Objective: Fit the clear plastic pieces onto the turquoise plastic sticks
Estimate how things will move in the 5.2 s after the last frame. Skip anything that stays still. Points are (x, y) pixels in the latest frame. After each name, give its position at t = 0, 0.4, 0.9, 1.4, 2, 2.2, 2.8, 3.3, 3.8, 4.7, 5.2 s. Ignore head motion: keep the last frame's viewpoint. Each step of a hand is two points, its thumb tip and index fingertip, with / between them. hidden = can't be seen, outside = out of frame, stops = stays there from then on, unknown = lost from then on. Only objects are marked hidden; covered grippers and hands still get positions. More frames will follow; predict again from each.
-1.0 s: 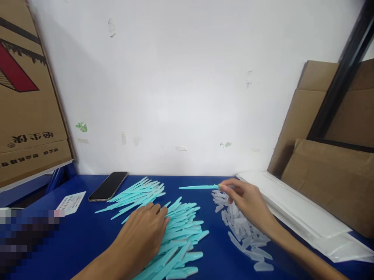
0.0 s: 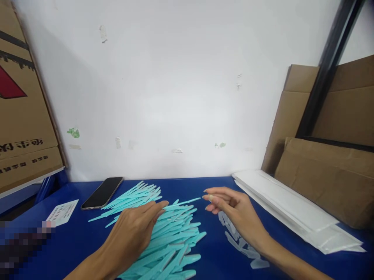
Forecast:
turquoise plastic stick: (180, 204) (184, 206) (186, 215) (183, 228) (156, 190) hidden hidden hidden hidden hidden hidden
clear plastic cap: (206, 198) (210, 202) (203, 210) (200, 226) (171, 181) hidden hidden hidden hidden hidden hidden
turquoise plastic stick: hidden hidden hidden (160, 211) (160, 211) (160, 211) (160, 211) (164, 205) (177, 199) (182, 209) (182, 213)
clear plastic cap: hidden hidden hidden hidden hidden hidden hidden hidden (208, 203) (203, 208) (201, 214)
left hand: (161, 211)/(169, 202) (159, 214)/(172, 200) (151, 215)/(175, 206) (153, 230)/(181, 218) (146, 200)/(151, 197) (138, 190)/(134, 198) (154, 206)/(155, 210) (155, 206)/(153, 212) (157, 203)/(161, 203) (158, 210)/(165, 211) (160, 214)/(170, 213)
right hand: (210, 197)/(205, 194) (211, 194)/(207, 206) (205, 200)/(199, 216) (200, 212)/(191, 206) (213, 190)/(203, 189) (216, 188)/(206, 189) (215, 200)/(211, 201) (215, 205)/(211, 210) (209, 204)/(204, 197) (208, 212)/(202, 206) (207, 218)/(198, 210)

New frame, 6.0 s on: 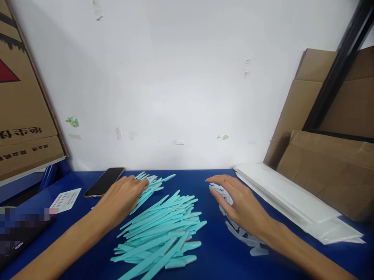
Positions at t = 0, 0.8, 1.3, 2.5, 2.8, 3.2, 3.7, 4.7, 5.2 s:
turquoise plastic stick: (153, 208) (154, 206) (153, 201) (170, 203) (175, 211) (177, 222) (158, 190) hidden hidden
clear plastic cap: hidden hidden hidden (199, 203) (195, 212) (193, 221) (173, 185) hidden hidden
left hand: (142, 187)/(144, 192) (156, 202)/(155, 207) (154, 198)/(151, 203) (167, 207)/(174, 203) (169, 213)/(177, 212) (176, 230)/(189, 225) (156, 191)/(161, 188) (149, 206)/(150, 209) (150, 204)/(147, 210)
right hand: (215, 192)/(206, 184) (215, 195)/(209, 190) (215, 196)/(207, 194) (208, 210)/(198, 205) (206, 217)/(196, 212) (206, 231)/(196, 234) (209, 202)/(201, 193) (209, 199)/(211, 203) (208, 205)/(200, 202)

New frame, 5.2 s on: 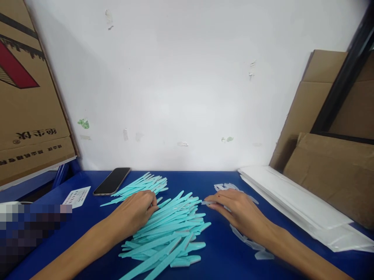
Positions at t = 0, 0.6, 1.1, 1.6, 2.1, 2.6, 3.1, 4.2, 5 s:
turquoise plastic stick: (154, 208) (178, 206) (182, 212) (187, 221) (188, 223) (187, 226) (160, 188) hidden hidden
clear plastic cap: (206, 202) (199, 209) (199, 213) (199, 221) (199, 224) (198, 227) (173, 184) hidden hidden
turquoise plastic stick: hidden hidden hidden hidden hidden hidden hidden (165, 207) (182, 195)
left hand: (156, 203)/(153, 210) (173, 209)/(174, 212) (171, 211)/(179, 213) (164, 220)/(188, 218) (167, 222)/(191, 220) (173, 226)/(191, 223) (158, 190)/(161, 190) (164, 205)/(164, 209) (165, 197)/(166, 203)
right hand: (212, 206)/(205, 203) (207, 214)/(198, 208) (203, 216)/(195, 212) (203, 226)/(193, 218) (205, 229)/(192, 219) (205, 232)/(192, 219) (211, 207)/(203, 196) (217, 196)/(213, 190) (212, 198)/(207, 197)

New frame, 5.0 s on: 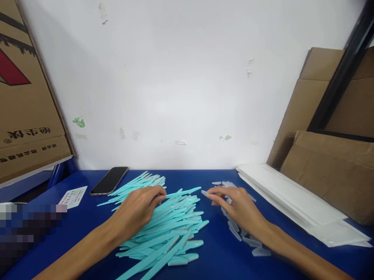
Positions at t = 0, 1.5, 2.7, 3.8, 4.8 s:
left hand: (163, 196)/(164, 202) (166, 201)/(170, 202) (165, 198)/(169, 200) (164, 205)/(163, 209) (161, 205)/(160, 207)
right hand: (209, 196)/(204, 195) (214, 187)/(210, 187) (211, 201)/(203, 191) (216, 196)/(210, 195) (213, 195)/(205, 192)

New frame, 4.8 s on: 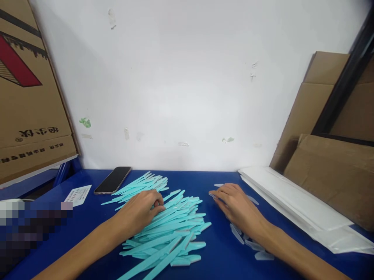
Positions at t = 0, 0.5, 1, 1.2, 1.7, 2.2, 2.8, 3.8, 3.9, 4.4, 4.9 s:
turquoise plastic stick: (164, 199) (164, 198) (175, 196) (182, 201) (185, 213) (186, 219) (149, 186) hidden hidden hidden hidden
clear plastic cap: hidden (209, 193) (207, 200) (205, 203) (200, 216) (199, 222) (163, 180) hidden hidden hidden hidden
turquoise plastic stick: hidden hidden hidden hidden hidden hidden hidden (164, 196) (164, 192) (169, 194) (178, 203)
left hand: (164, 205)/(162, 207) (162, 202)/(162, 208) (166, 195)/(170, 199) (170, 200)/(175, 202) (167, 210)/(182, 213) (166, 217)/(186, 220) (147, 183)/(148, 189) (164, 197)/(161, 202) (164, 195)/(162, 198) (167, 195)/(168, 197) (173, 204)/(177, 205)
right hand: (216, 197)/(208, 194) (213, 198)/(206, 196) (211, 203)/(204, 199) (210, 207)/(203, 203) (204, 220)/(196, 215) (206, 226)/(197, 219) (209, 203)/(205, 192) (222, 192)/(218, 189) (222, 194)/(219, 195) (219, 194)/(210, 191) (211, 207)/(202, 200)

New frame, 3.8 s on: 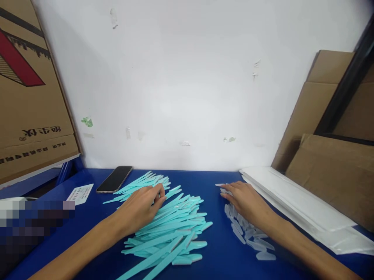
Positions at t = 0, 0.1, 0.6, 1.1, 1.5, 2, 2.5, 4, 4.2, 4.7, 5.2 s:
turquoise plastic stick: (165, 195) (165, 192) (170, 193) (179, 202) (184, 205) (186, 208) (187, 220) hidden hidden hidden hidden
clear plastic cap: hidden hidden hidden (207, 203) (205, 205) (201, 209) (198, 221) hidden hidden hidden hidden
left hand: (165, 196)/(163, 201) (165, 194)/(163, 198) (168, 194)/(169, 196) (174, 203)/(179, 204) (176, 209)/(181, 209) (177, 212)/(187, 208) (178, 220)/(192, 218) (163, 198)/(167, 203) (163, 197)/(169, 199) (163, 205)/(165, 205) (161, 204)/(162, 208)
right hand: (223, 192)/(219, 189) (223, 194)/(220, 195) (220, 194)/(212, 191) (212, 206)/(203, 199) (210, 208)/(201, 204) (207, 210)/(199, 209) (201, 221)/(193, 217) (222, 191)/(214, 186) (224, 191)/(216, 187) (225, 194)/(218, 187) (222, 193)/(216, 195)

